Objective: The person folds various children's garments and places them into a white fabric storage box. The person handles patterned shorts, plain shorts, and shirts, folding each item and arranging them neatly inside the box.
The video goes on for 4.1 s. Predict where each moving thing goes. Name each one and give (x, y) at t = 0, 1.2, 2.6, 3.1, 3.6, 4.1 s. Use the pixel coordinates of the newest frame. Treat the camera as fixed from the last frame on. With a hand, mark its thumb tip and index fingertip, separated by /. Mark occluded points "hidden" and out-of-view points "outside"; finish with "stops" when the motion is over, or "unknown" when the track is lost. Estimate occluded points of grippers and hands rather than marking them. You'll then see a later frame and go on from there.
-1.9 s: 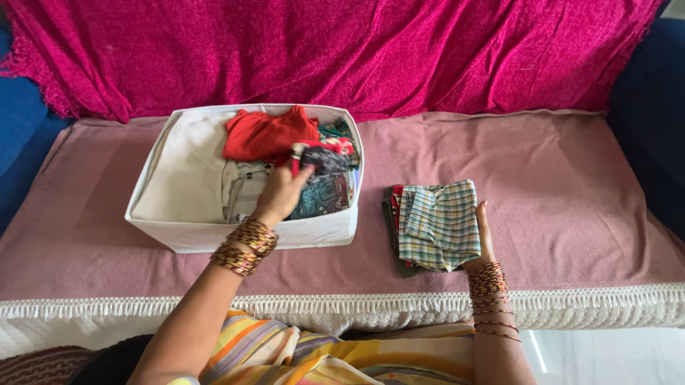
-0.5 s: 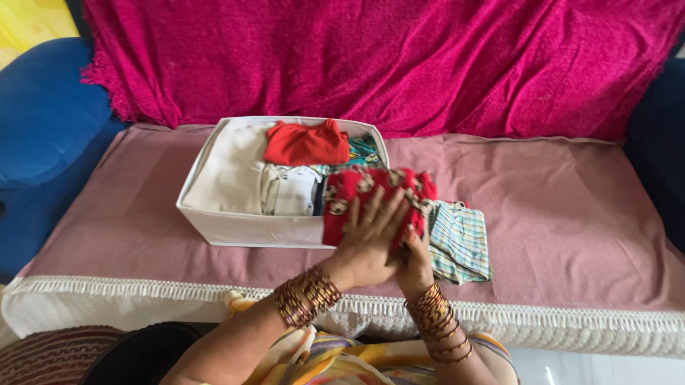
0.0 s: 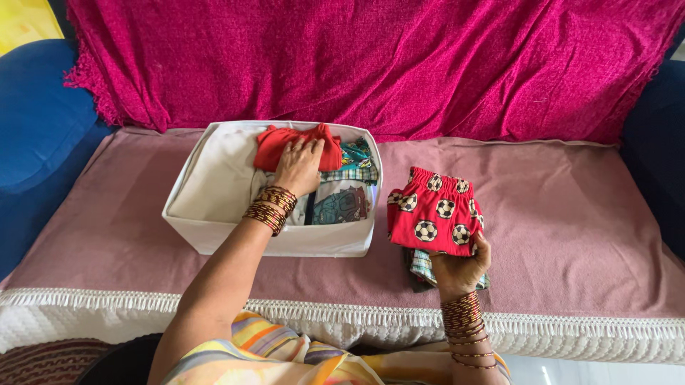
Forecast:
red football-print shorts: (433, 212) (473, 191) (520, 229) stops
green plaid shorts: (426, 267) (426, 267) (461, 232) (383, 158) (322, 148) (320, 153)
plain red shorts: (298, 148) (208, 174) stops
left hand: (315, 168)/(321, 136) (316, 221)/(311, 197) (439, 240)/(442, 218) (329, 172)/(351, 166) (299, 176)/(312, 168) (343, 176)/(329, 152)
right hand: (480, 233)/(468, 208) (519, 217)/(509, 191) (492, 239)/(467, 240) (423, 141)/(409, 137) (357, 145)/(365, 124) (340, 165)/(338, 149)

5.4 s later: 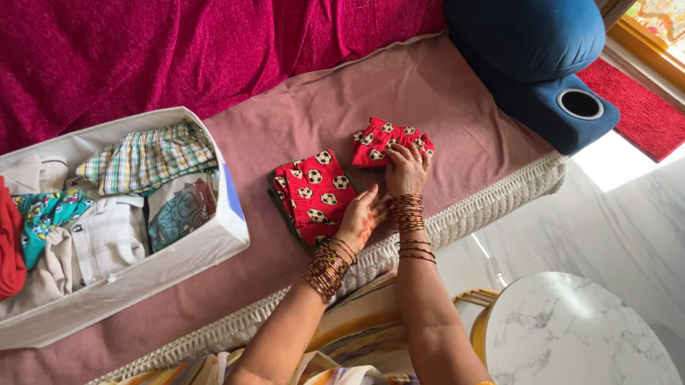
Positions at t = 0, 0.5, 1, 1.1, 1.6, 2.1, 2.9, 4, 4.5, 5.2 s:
red football-print shorts: (391, 143) (386, 158) (370, 155) (355, 165) (155, 181) (161, 198) (140, 202) (95, 227) stops
plain red shorts: (7, 241) (7, 241) (7, 241) (7, 241) (7, 241) (7, 241) (7, 241) (2, 193) outside (135, 133)
left hand: (373, 187)/(382, 187) (365, 139)/(379, 145) (351, 163)/(357, 146) (332, 173)/(339, 151) (122, 182)/(109, 161) (101, 192)/(66, 151) (164, 214)/(134, 175) outside outside (110, 149)/(94, 124)
right hand: (391, 163)/(386, 148) (398, 172)/(393, 164) (426, 162)/(425, 141) (417, 153)/(388, 149) (186, 168)/(181, 143) (197, 188)/(166, 148) (198, 210)/(155, 172) outside outside (184, 108)/(200, 93)

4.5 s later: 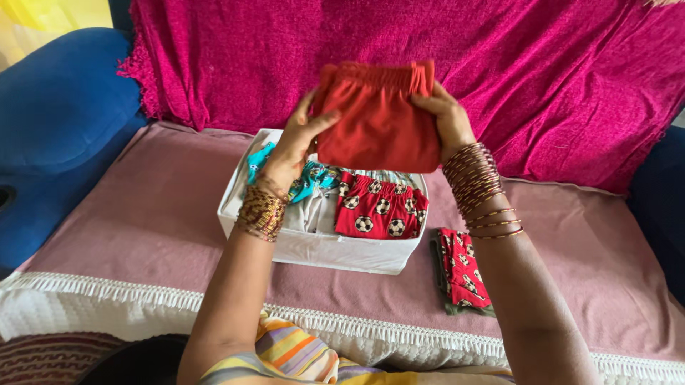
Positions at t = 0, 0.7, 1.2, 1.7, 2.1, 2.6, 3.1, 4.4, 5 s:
plain red shorts: (377, 118) (380, 165) (376, 165) (370, 173) (377, 161) stops
teal cartoon-print shorts: (294, 174) (294, 174) (294, 174) (294, 174) (287, 167) (298, 166) (345, 209) (378, 208) (378, 212)
left hand: (333, 116)/(322, 89) (357, 165)/(356, 146) (389, 180)/(381, 158) (395, 179)/(383, 157) (272, 198)/(282, 184) (299, 148)/(294, 140) (308, 203)/(312, 171) (375, 238)/(379, 198) (375, 238)/(384, 195)
right hand: (418, 98)/(411, 73) (407, 160)/(421, 156) (392, 179)/(387, 155) (391, 177)/(386, 159) (331, 187)/(323, 170) (298, 181)/(313, 152) (387, 190)/(378, 175) (409, 234)/(388, 209) (410, 231)/(395, 206)

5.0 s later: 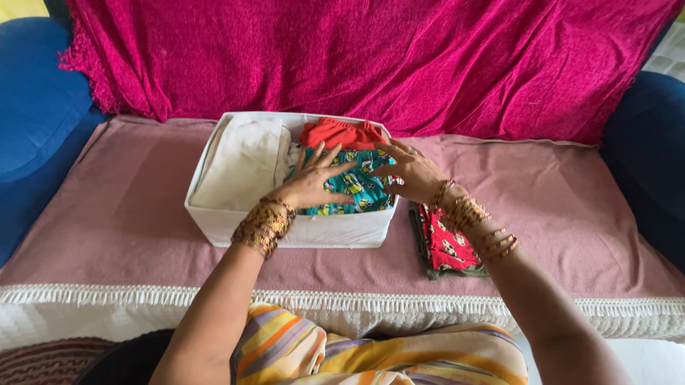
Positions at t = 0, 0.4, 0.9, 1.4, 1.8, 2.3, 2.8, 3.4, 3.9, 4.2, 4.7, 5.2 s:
red football-print shorts: (449, 240) (449, 240) (449, 240) (449, 240) (454, 215) (466, 213) (468, 212) (476, 223) (467, 242) (448, 282) (414, 308) (366, 225)
left hand: (350, 206)/(355, 163) (368, 211)/(364, 151) (360, 197)/(344, 147) (477, 289)/(486, 265) (481, 283)/(478, 240) (480, 233)/(476, 211) (481, 235)/(476, 202) (502, 250)/(509, 235) (422, 270)/(428, 266) (394, 275)/(396, 265) (373, 310)/(374, 293) (336, 229)/(338, 209)
right hand: (384, 196)/(366, 172) (383, 202)/(369, 172) (389, 227)/(398, 191) (487, 224)/(489, 218) (473, 226)/(478, 227) (490, 214)/(482, 216) (490, 212)/(475, 213) (491, 219)/(460, 218) (491, 243)/(461, 223) (481, 276)/(452, 254) (477, 297)/(436, 287) (412, 211)/(408, 197)

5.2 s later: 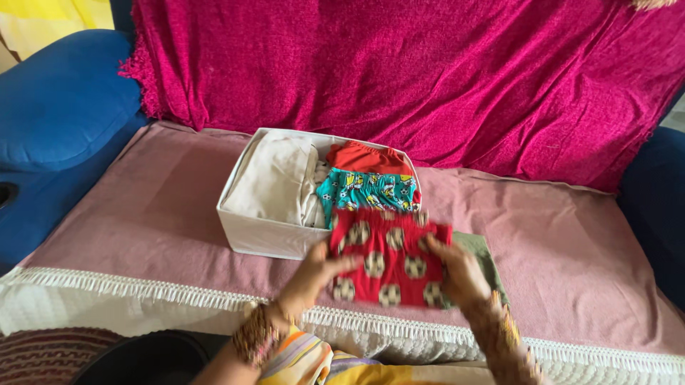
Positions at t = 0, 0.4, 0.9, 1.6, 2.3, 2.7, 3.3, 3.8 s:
teal cartoon-print shorts: (367, 192) (367, 192) (367, 192) (367, 192) (367, 192) (367, 192) (367, 192) (372, 211)
red football-print shorts: (387, 260) (377, 142) (373, 160) (372, 171) (370, 160) stops
left hand: (359, 260)/(361, 241) (354, 138)/(354, 129) (349, 159)/(342, 133) (369, 176)/(369, 157) (412, 213)/(408, 180) (420, 220)/(412, 183) (400, 192)/(396, 170) (351, 228)/(332, 219)
right hand: (431, 251)/(428, 237) (407, 124)/(402, 125) (393, 157)/(401, 148) (381, 185)/(371, 177) (512, 258)/(513, 252) (547, 290)/(546, 285) (542, 301)/(540, 298) (424, 224)/(426, 214)

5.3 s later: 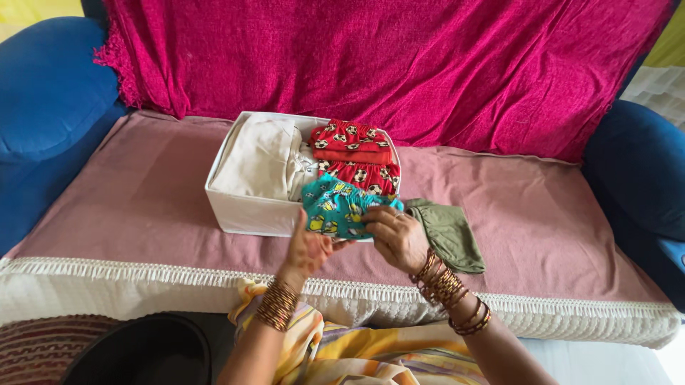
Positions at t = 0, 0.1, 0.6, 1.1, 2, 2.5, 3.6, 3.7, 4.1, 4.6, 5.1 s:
plain red shorts: (353, 156) (353, 156) (353, 156) (353, 156) (353, 156) (353, 156) (358, 132) (362, 135) (354, 140) stops
teal cartoon-print shorts: (348, 207) (347, 212) (265, 151) (258, 160) stops
red football-print shorts: (348, 137) (348, 137) (348, 137) (358, 133) (354, 179) (356, 176) (354, 183) (354, 183) (354, 183) (357, 179) (352, 175)
left hand: (300, 209)/(336, 208) (307, 199)/(331, 203) (240, 135)/(243, 131) (343, 141)/(345, 115) (323, 194)/(335, 192) (360, 201)/(354, 202) (332, 123)/(326, 114) (345, 118)/(348, 114) (356, 137)/(355, 138) (359, 206)/(358, 163) (343, 193)/(342, 179)
right hand: (378, 237)/(373, 229) (375, 244)/(367, 236) (320, 158)/(319, 140) (376, 131)/(375, 136) (389, 199)/(382, 194) (369, 206)/(372, 205) (386, 130)/(386, 126) (378, 130)/(374, 124) (367, 137)/(359, 135) (368, 190)/(363, 170) (370, 188)/(366, 166)

